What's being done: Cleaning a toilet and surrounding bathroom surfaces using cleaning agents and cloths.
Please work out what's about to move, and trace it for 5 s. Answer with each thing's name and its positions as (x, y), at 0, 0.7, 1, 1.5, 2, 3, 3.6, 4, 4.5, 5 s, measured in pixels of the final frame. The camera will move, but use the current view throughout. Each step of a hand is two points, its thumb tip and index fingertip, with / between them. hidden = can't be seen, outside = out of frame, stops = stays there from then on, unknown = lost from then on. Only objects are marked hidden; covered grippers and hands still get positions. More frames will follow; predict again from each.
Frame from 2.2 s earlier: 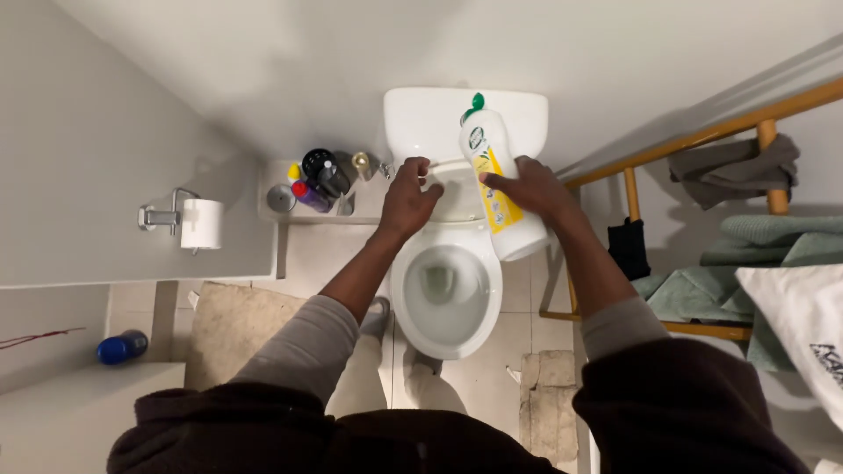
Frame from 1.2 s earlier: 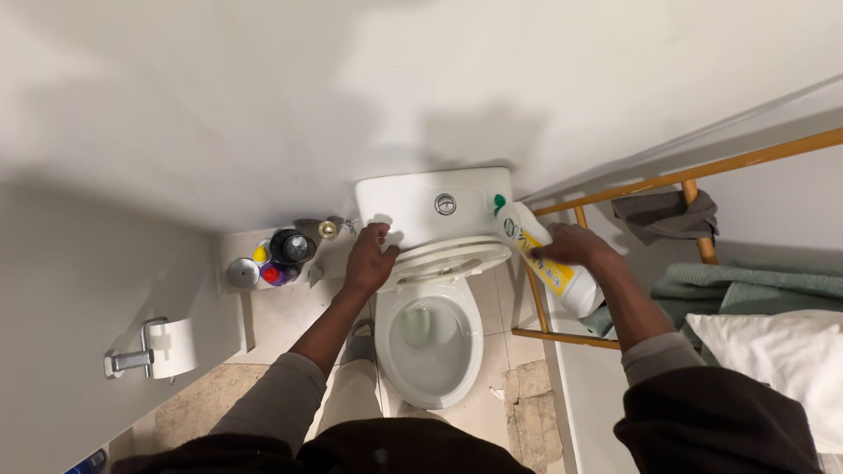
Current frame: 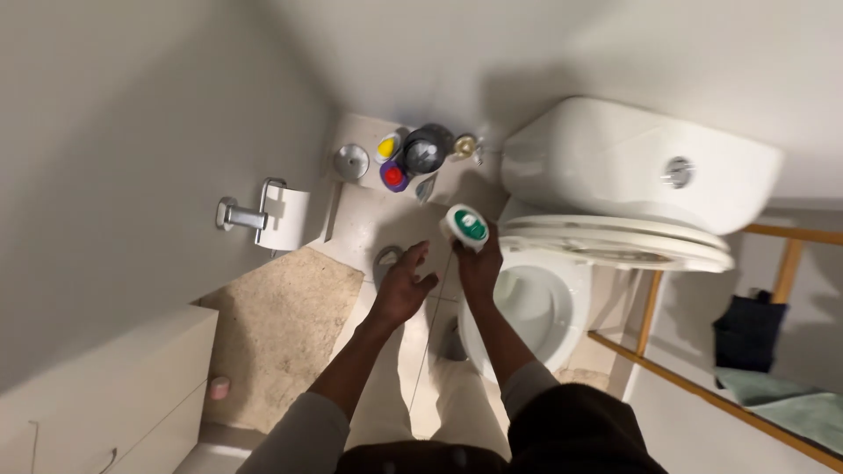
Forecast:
white cleaner bottle with green cap and yellow label: (466, 229) (462, 174) (464, 171) (464, 171) (464, 171) hidden hidden hidden hidden hidden
left hand: (438, 277)/(427, 242) (436, 215)/(428, 193) (414, 234)/(404, 212) (281, 333)/(261, 315) outside outside outside outside outside outside
right hand: (450, 239)/(470, 218) (449, 198)/(476, 186) (422, 227)/(424, 214) (283, 334)/(275, 320) outside outside outside outside outside outside

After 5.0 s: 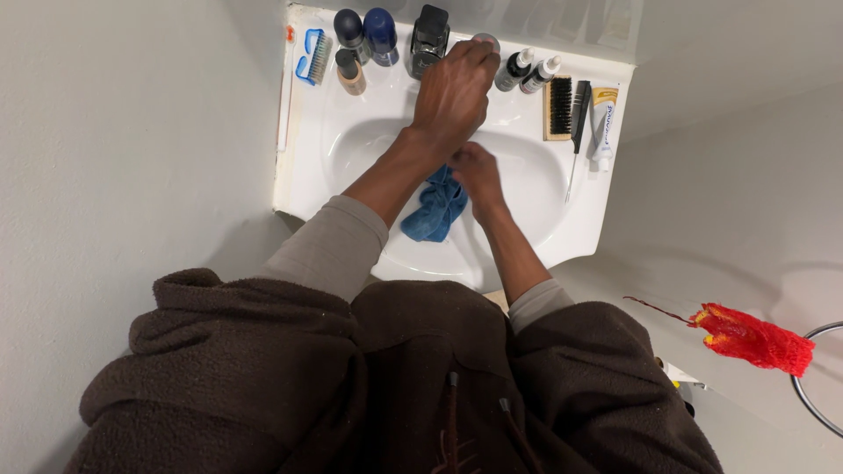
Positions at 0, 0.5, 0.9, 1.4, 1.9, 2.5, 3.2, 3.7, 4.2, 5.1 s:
blue cleaning cloth: (436, 205) (448, 173) (434, 162) (443, 171) (442, 170) (452, 180) (447, 167) (455, 166) (446, 177) (416, 159)
left hand: (470, 82)/(491, 61) (467, 79)/(490, 54) (436, 179)/(420, 158) (427, 178)/(424, 160) (441, 167)/(442, 161) (451, 174)/(450, 155) (444, 162)/(443, 143) (446, 160)/(440, 146) (436, 161)/(444, 172) (494, 96)/(465, 59)
right hand: (448, 157)/(448, 149) (454, 162)/(454, 154) (469, 153)/(470, 146) (457, 165)/(461, 153) (440, 170)/(436, 159) (464, 159)/(470, 149) (443, 167)/(448, 152) (451, 165)/(459, 149) (444, 160)/(438, 172) (441, 144)/(440, 134)

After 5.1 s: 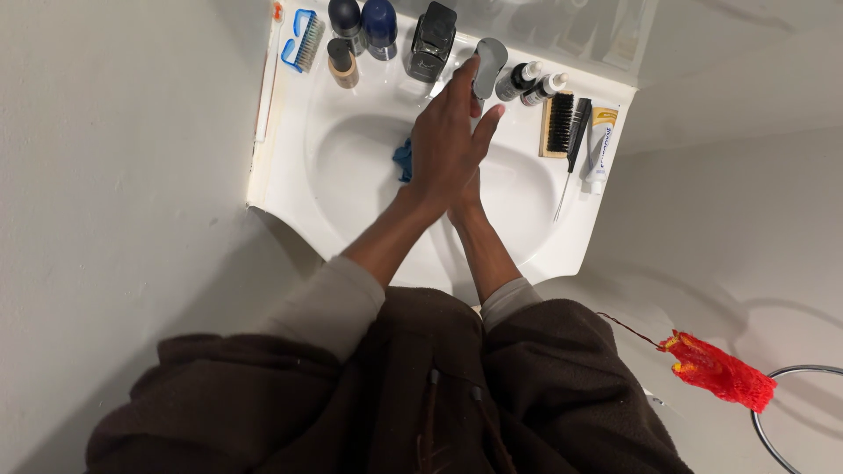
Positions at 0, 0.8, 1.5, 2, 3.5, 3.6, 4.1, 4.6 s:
blue cleaning cloth: (407, 161) (419, 159) (442, 170) (424, 181) (435, 156) (435, 155) (439, 177) (451, 160)
left hand: (499, 109)/(472, 66) (509, 87)/(527, 106) (432, 135)/(435, 137) (423, 156)/(429, 171) (442, 153)/(449, 154) (447, 154)/(454, 152) (427, 165)/(434, 171) (446, 156)/(447, 150)
right hand: (435, 147)/(435, 135) (453, 151)/(452, 143) (451, 157)/(452, 148) (425, 182)/(415, 194) (449, 158)/(448, 151) (449, 149)/(450, 148) (435, 164)/(432, 171) (447, 156)/(441, 160)

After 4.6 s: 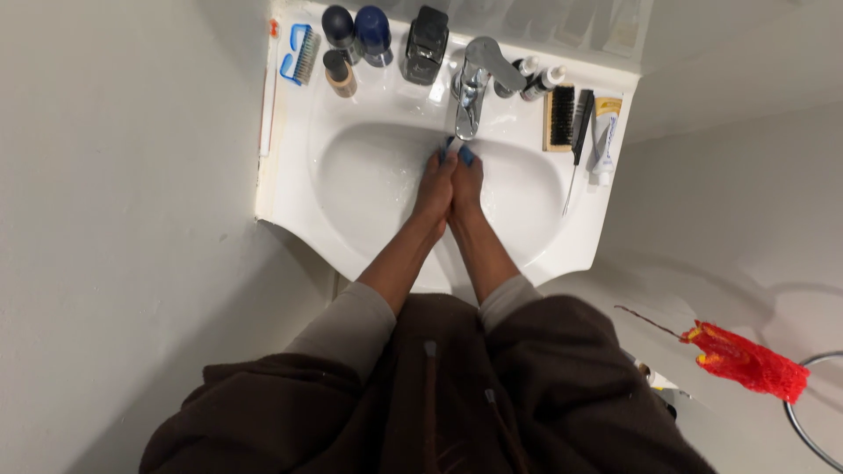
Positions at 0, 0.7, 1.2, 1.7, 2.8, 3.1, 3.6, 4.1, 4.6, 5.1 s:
blue cleaning cloth: (453, 158) (438, 155) (429, 189) (437, 174) (432, 158) (440, 155) (444, 190) (441, 168) (441, 159) (427, 185)
left hand: (447, 154)/(449, 149) (440, 147)/(442, 143) (441, 144)/(443, 156) (431, 150)/(432, 157) (429, 146)/(428, 147) (436, 146)/(435, 147) (437, 157)/(440, 171) (426, 152)/(430, 152) (441, 156)/(434, 153) (425, 167)/(431, 181)
right hand: (449, 154)/(443, 158) (445, 155)/(442, 146) (440, 165)/(429, 173) (452, 149)/(458, 155) (454, 150)/(443, 152) (460, 150)/(446, 152) (434, 172)/(434, 204) (458, 154)/(469, 151) (452, 164)/(444, 158) (435, 164)/(425, 189)

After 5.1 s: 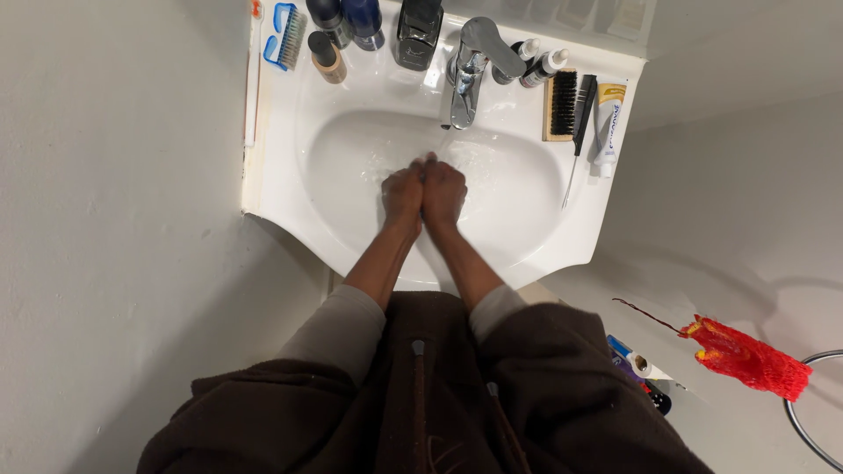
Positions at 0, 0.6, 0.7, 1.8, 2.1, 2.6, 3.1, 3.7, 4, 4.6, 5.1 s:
blue cleaning cloth: (424, 178) (441, 177) (439, 160) (431, 179) (439, 172) (457, 143) (431, 193) (426, 184) (439, 157) (436, 142) (430, 182)
left hand: (422, 158)/(428, 173) (436, 155)/(435, 171) (428, 138)/(431, 145) (421, 145)/(427, 146) (424, 156)/(438, 153) (429, 146)/(435, 141) (445, 162)/(438, 150) (426, 164)/(432, 168) (427, 140)/(427, 137) (433, 140)/(436, 136) (425, 142)/(429, 148)
right hand: (432, 156)/(422, 181) (461, 147)/(449, 161) (462, 147)/(456, 142) (426, 165)/(420, 183) (432, 156)/(421, 166) (432, 134)/(435, 139) (429, 187)/(428, 190) (410, 211)/(420, 214) (436, 163)/(447, 141) (459, 135)/(436, 141) (432, 162)/(441, 162)

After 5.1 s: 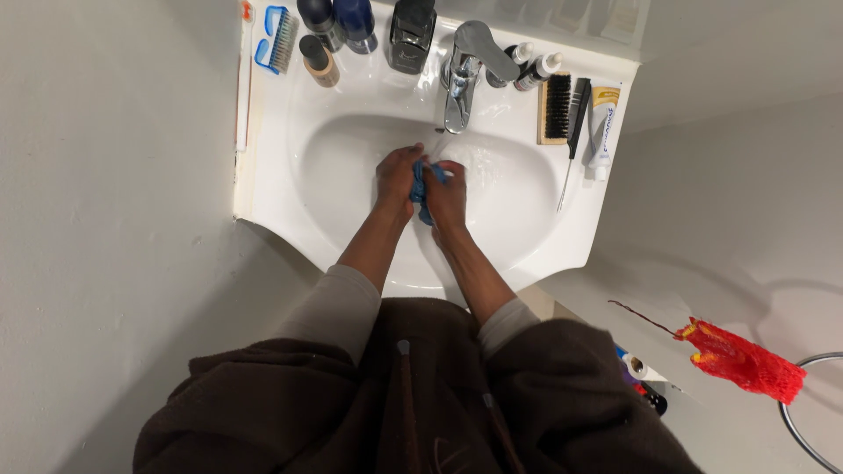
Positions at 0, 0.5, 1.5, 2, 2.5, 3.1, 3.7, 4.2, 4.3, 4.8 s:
blue cleaning cloth: (424, 187) (448, 164) (470, 207) (434, 207) (421, 189) hidden hidden (432, 209) stops
left hand: (418, 146)/(422, 152) (432, 151)/(438, 163) (482, 148)/(488, 99) (453, 192)/(449, 192) (430, 166)/(436, 178) (407, 143)/(423, 157) (439, 214)/(454, 179) (414, 208)/(411, 211) (425, 221)/(416, 211) (434, 234)/(427, 223)
right hand: (426, 167)/(435, 166) (432, 157)/(428, 156) (456, 183)/(453, 177) (422, 218)/(431, 217) (410, 224)/(414, 227) (414, 216)/(426, 168) (439, 228)/(441, 218) (436, 215)/(441, 219) (439, 214)/(442, 212) (440, 205)/(438, 191)

